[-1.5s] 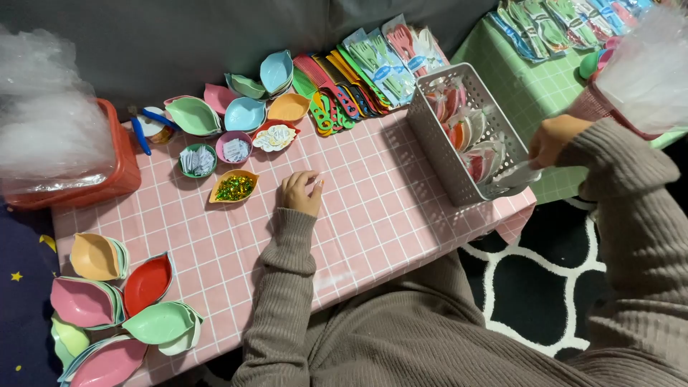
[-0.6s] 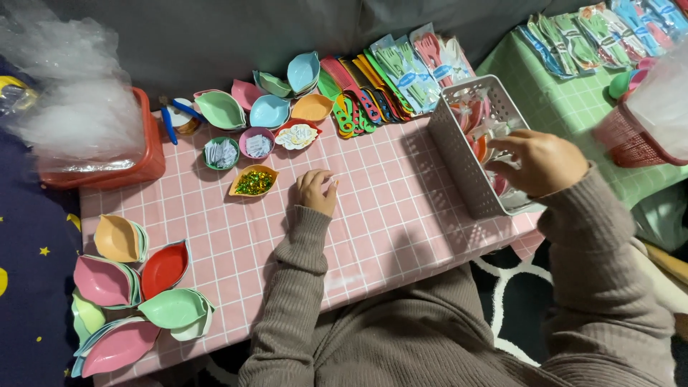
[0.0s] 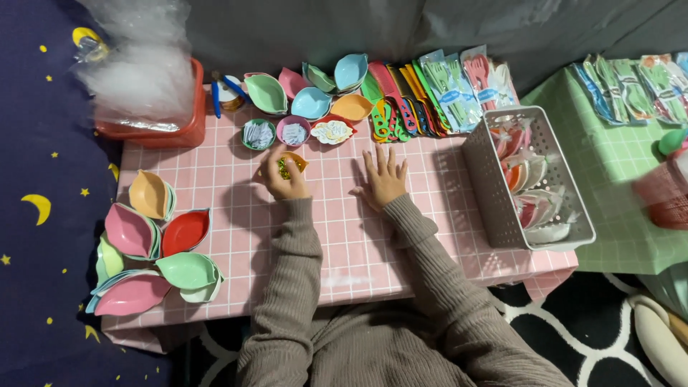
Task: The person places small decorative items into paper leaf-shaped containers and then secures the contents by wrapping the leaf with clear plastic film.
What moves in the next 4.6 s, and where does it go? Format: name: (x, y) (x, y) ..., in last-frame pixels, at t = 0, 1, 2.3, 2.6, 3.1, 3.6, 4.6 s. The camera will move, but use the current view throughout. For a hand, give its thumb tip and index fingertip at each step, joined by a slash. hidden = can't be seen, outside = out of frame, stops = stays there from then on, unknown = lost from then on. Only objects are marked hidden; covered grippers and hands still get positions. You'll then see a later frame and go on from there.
clear plastic bag: hidden (48, 102) (345, 189) (365, 211) (365, 205) stops
red leaf dish: (185, 232) (185, 232) (185, 232) (185, 232) (173, 231) (200, 194) (204, 192)
pink-topped stack of blue leaf dishes: (131, 293) (131, 293) (131, 293) (131, 293) (131, 293) (131, 293) (139, 269)
left hand: (287, 160)/(284, 148) (85, 120)/(79, 109) (311, 176)/(320, 171) (339, 201)/(341, 200) (207, 230)/(198, 220) (222, 196)/(222, 189) (109, 263)/(87, 270)
right hand: (353, 191)/(363, 151) (354, 189)/(362, 159) (368, 176)/(358, 158) (364, 176)/(367, 154) (375, 165)/(374, 160) stops

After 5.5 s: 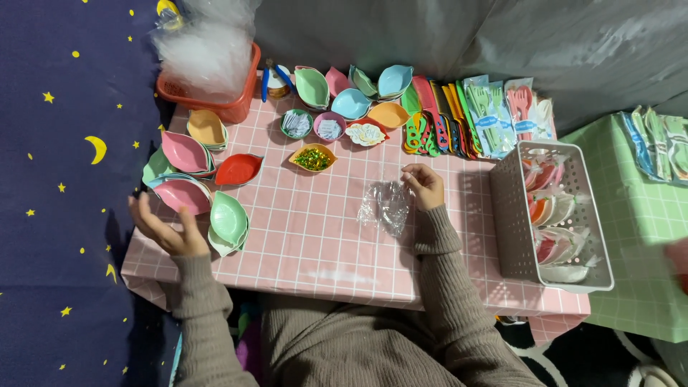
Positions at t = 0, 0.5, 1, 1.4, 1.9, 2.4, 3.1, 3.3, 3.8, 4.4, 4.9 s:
clear plastic bag: (385, 207) (384, 207) (383, 205) (382, 207) (382, 213) (384, 218) (389, 216) (391, 216) (392, 213) (393, 212) (401, 212)
green leaf dish: (227, 218) (234, 202) (234, 193) (232, 168) (374, 162) (377, 158) (387, 165) (388, 166) (393, 163) (399, 166) (416, 166)
leaf dish stack with white dishes: (227, 232) (240, 210) (237, 201) stops
left hand: (187, 205)/(143, 194) (259, 219)/(245, 188) (219, 184)/(209, 184) (196, 157)/(195, 159) (354, 154)/(352, 142) (361, 155)/(356, 145) (373, 163)/(372, 158) (374, 167)/(375, 162) (380, 169)/(376, 151) (375, 164)/(376, 160) (378, 136)/(361, 125)
right hand: (403, 173)/(403, 168) (401, 173)/(401, 169) (399, 174)/(399, 170) (396, 175)/(395, 171) (387, 182)/(385, 181) (379, 189)/(380, 189) (395, 175)/(400, 172) (396, 173)/(400, 154) (401, 173)/(405, 165) (401, 166)/(404, 152) (412, 164)/(416, 151)

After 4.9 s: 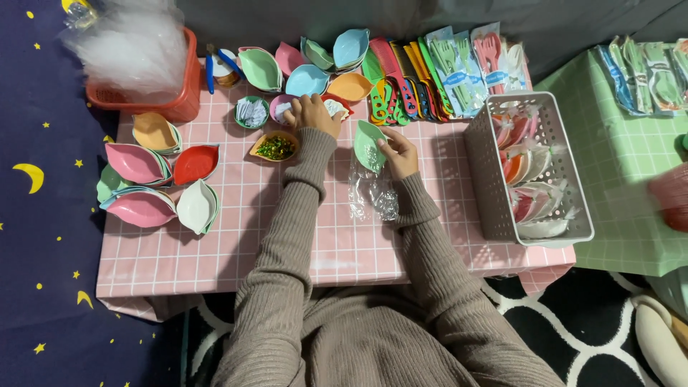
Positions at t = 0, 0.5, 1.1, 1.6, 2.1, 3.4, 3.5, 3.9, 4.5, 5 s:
clear plastic bag: (372, 191) (374, 191) (374, 192) (364, 199) (358, 201) (356, 199) (356, 199) (349, 198) (347, 195) (345, 194)
green leaf dish: (370, 146) (370, 147) (370, 148) (360, 161) (357, 163) (355, 174) (355, 175) (352, 182) (348, 191) (345, 196)
small white paper tag: hidden hidden (331, 97) (356, 143) (355, 159) (354, 177) (354, 178) (352, 184) (348, 193) (346, 200)
left hand: (339, 113)/(319, 103) (340, 115)/(325, 95) (329, 101)/(331, 88) (356, 143)/(359, 131) (352, 147)/(353, 144) (348, 156)/(343, 146) (346, 155)/(341, 147) (345, 154)/(340, 153) stops
right hand: (376, 139)/(378, 125) (376, 139)/(378, 125) (376, 139)/(378, 126) (367, 145)/(366, 134) (361, 148)/(358, 136) (360, 150)/(361, 150) (360, 151)/(362, 151) (359, 151)/(362, 153) (353, 159)/(352, 152) (350, 164)/(357, 160)

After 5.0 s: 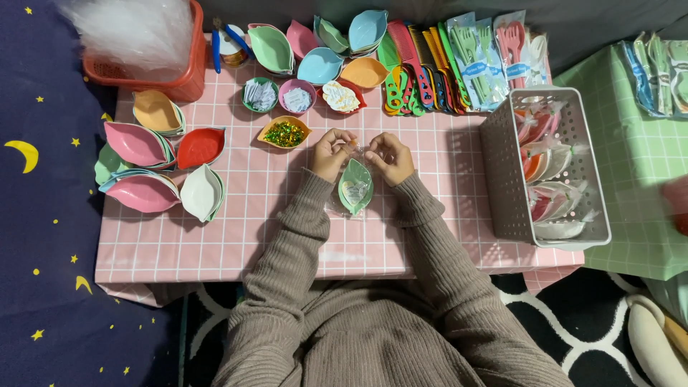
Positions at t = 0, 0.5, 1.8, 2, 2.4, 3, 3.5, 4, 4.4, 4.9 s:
green leaf dish: (356, 186) (358, 184) (365, 171) (364, 173) (365, 175) (364, 181) (359, 181) (363, 179) stops
small white paper tag: (356, 190) (358, 189) (365, 171) (366, 175) (366, 177) hidden hidden hidden hidden hidden
left hand: (355, 138)/(349, 139) (355, 139)/(346, 129) (369, 146)/(365, 141) (366, 145)/(362, 145) (365, 146)/(363, 147) (364, 148)/(362, 147) (364, 145)/(363, 145) (369, 150)/(366, 148) (361, 149)/(361, 151) (362, 146)/(357, 136)
right hand: (363, 153)/(369, 149) (366, 150)/(373, 150) (372, 137)/(363, 142) (373, 138)/(362, 145) (372, 141)/(361, 146) (368, 147)/(364, 158) (359, 157)/(357, 158) (369, 149)/(365, 152) (364, 158)/(361, 163) (367, 153)/(363, 157)

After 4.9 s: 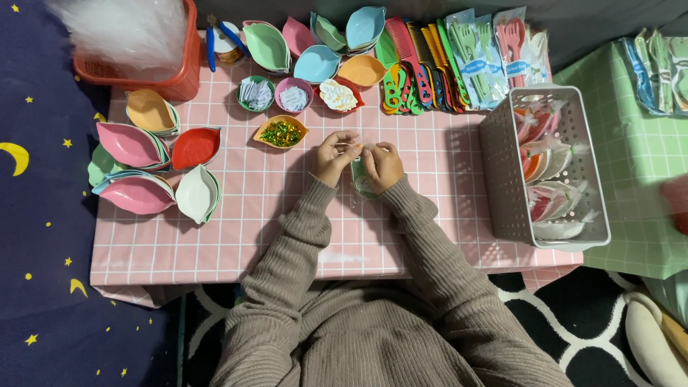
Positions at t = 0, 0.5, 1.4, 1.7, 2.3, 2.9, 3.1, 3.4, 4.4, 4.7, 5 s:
clear plastic bag: (362, 180) (363, 180) (360, 180) (360, 181) (368, 171) (365, 169) (367, 168) (376, 158) (366, 175) stops
green leaf dish: (362, 177) (363, 179) (360, 180) (360, 181) (368, 173) (365, 171) (367, 170) (376, 160) (367, 177) (369, 178) hidden
small white paper tag: hidden hidden hidden hidden hidden (365, 174) (367, 173) (377, 162) hidden hidden hidden
left hand: (361, 146)/(356, 135) (363, 149)/(362, 146) (354, 147)/(353, 143) (355, 147)/(353, 142) (361, 152)/(361, 144) (359, 147)/(362, 140) (361, 147)/(361, 141) (371, 167)/(361, 135) (360, 150)/(356, 151) (361, 152)/(366, 150) (361, 157)/(364, 150)
right hand: (366, 152)/(362, 157) (363, 154)/(363, 157) (353, 161)/(353, 160) (351, 160)/(351, 160) (370, 144)/(362, 146) (368, 141)/(360, 140) (370, 140)/(362, 140) (392, 130)/(377, 129) (365, 151)/(363, 151) (364, 155)/(365, 155) (358, 164)/(365, 161)

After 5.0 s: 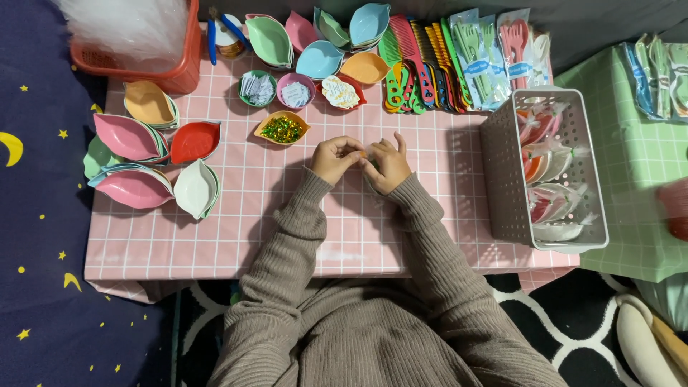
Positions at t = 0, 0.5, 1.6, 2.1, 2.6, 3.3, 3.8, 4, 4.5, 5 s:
left hand: (361, 153)/(365, 147) (366, 154)/(368, 148) (281, 129)/(280, 127) (285, 129)/(283, 129) (272, 123)/(271, 123) (282, 134)/(286, 131) (292, 145)/(288, 140) (293, 143)/(289, 141) (292, 140)/(289, 137) (309, 124)/(308, 124)
right hand: (359, 161)/(365, 158) (360, 165)/(365, 161) (369, 152)/(367, 157) (367, 153)/(366, 158) (368, 153)/(366, 159) (367, 154)/(366, 160) (367, 154)/(366, 160) (367, 154)/(367, 160) (367, 154)/(366, 160) (382, 143)/(373, 153)

